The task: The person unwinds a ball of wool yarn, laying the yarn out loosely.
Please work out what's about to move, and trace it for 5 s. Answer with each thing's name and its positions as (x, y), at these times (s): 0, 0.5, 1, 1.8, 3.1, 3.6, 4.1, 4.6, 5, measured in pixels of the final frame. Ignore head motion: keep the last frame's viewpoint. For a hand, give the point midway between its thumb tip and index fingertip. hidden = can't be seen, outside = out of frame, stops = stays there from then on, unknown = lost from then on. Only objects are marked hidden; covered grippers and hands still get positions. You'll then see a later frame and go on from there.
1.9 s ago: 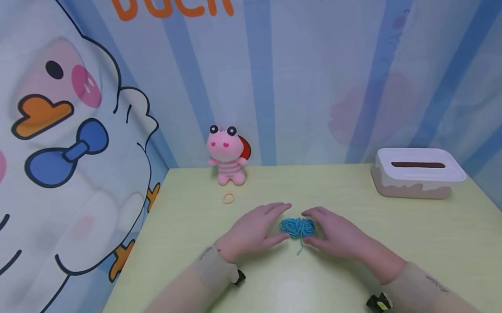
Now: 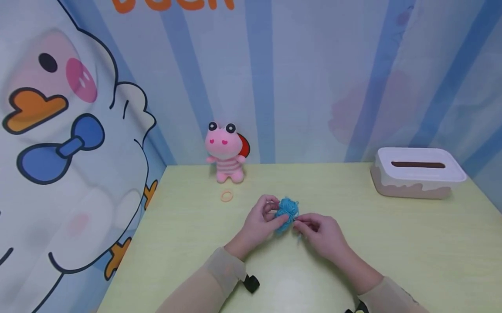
blue yarn ball: (286, 214) (281, 218) (276, 215) (276, 216) (273, 216) (275, 218) (270, 215) stops
right hand: (291, 217) (293, 216) (295, 216) (301, 212) (301, 209) (285, 216) (293, 210) (301, 208) (310, 207)

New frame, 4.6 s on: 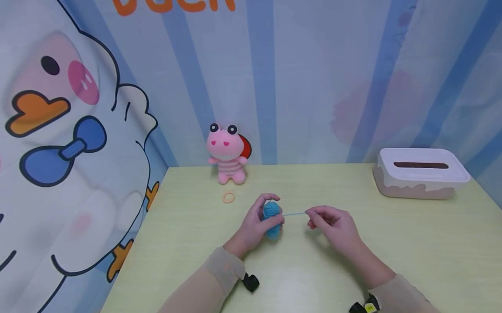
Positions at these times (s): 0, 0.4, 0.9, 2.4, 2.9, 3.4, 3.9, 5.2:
right hand: (303, 209) (312, 208) (323, 206) (349, 200) (362, 202) (322, 204) (282, 214) (320, 207)

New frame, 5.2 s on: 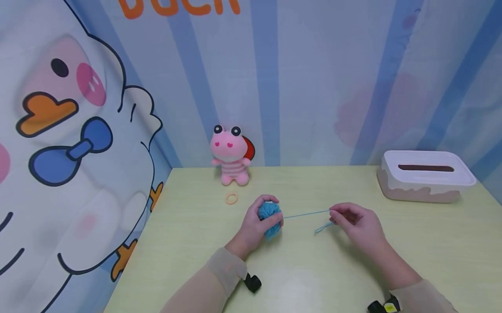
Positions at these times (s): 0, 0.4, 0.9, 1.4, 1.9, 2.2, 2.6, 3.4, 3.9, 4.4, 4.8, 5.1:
blue yarn ball: (270, 219) (270, 217) (268, 216) (268, 215) (266, 215) (268, 215) (270, 215) (270, 216) (268, 215) (265, 214) stops
left hand: (278, 204) (278, 203) (275, 199) (275, 198) (273, 200) (275, 200) (277, 198) (275, 197) (274, 198) (272, 196) (269, 195) (268, 194)
right hand: (323, 209) (339, 205) (356, 202) (366, 203) (367, 205) (362, 209) (345, 206) (284, 221) (307, 212) (332, 206) (347, 203) (360, 204)

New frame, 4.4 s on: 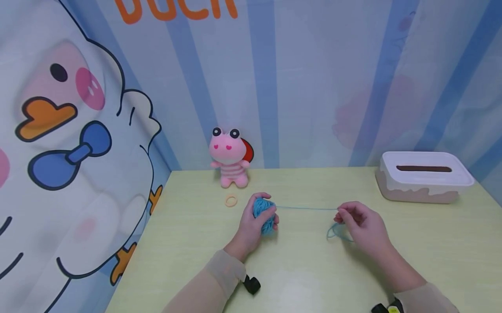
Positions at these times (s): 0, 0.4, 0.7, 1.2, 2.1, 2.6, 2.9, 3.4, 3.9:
right hand: (331, 207) (346, 204) (359, 205) (359, 210) (314, 209) (283, 212) (287, 212) (309, 209) (335, 206)

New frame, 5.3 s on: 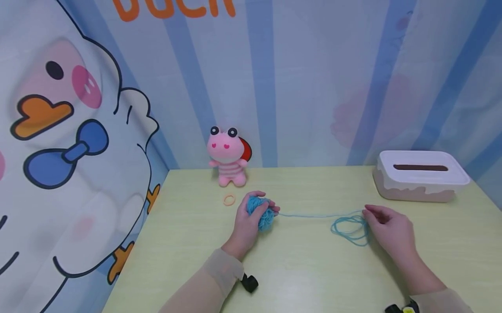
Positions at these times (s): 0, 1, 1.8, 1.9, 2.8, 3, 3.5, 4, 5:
right hand: (355, 205) (281, 211) (310, 206) (315, 205) (356, 202) (361, 203) (360, 207) (322, 208) (291, 216)

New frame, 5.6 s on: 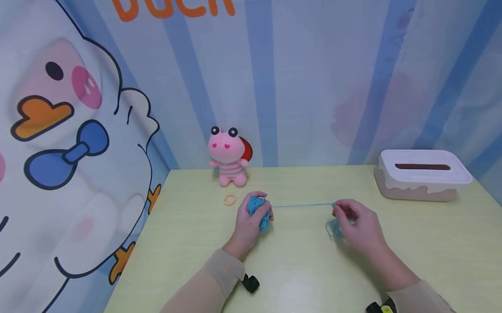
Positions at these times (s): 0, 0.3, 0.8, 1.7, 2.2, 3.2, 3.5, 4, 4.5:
right hand: (326, 204) (339, 203) (359, 205) (343, 217) (333, 214) (282, 210) (300, 202) (334, 195) (350, 198)

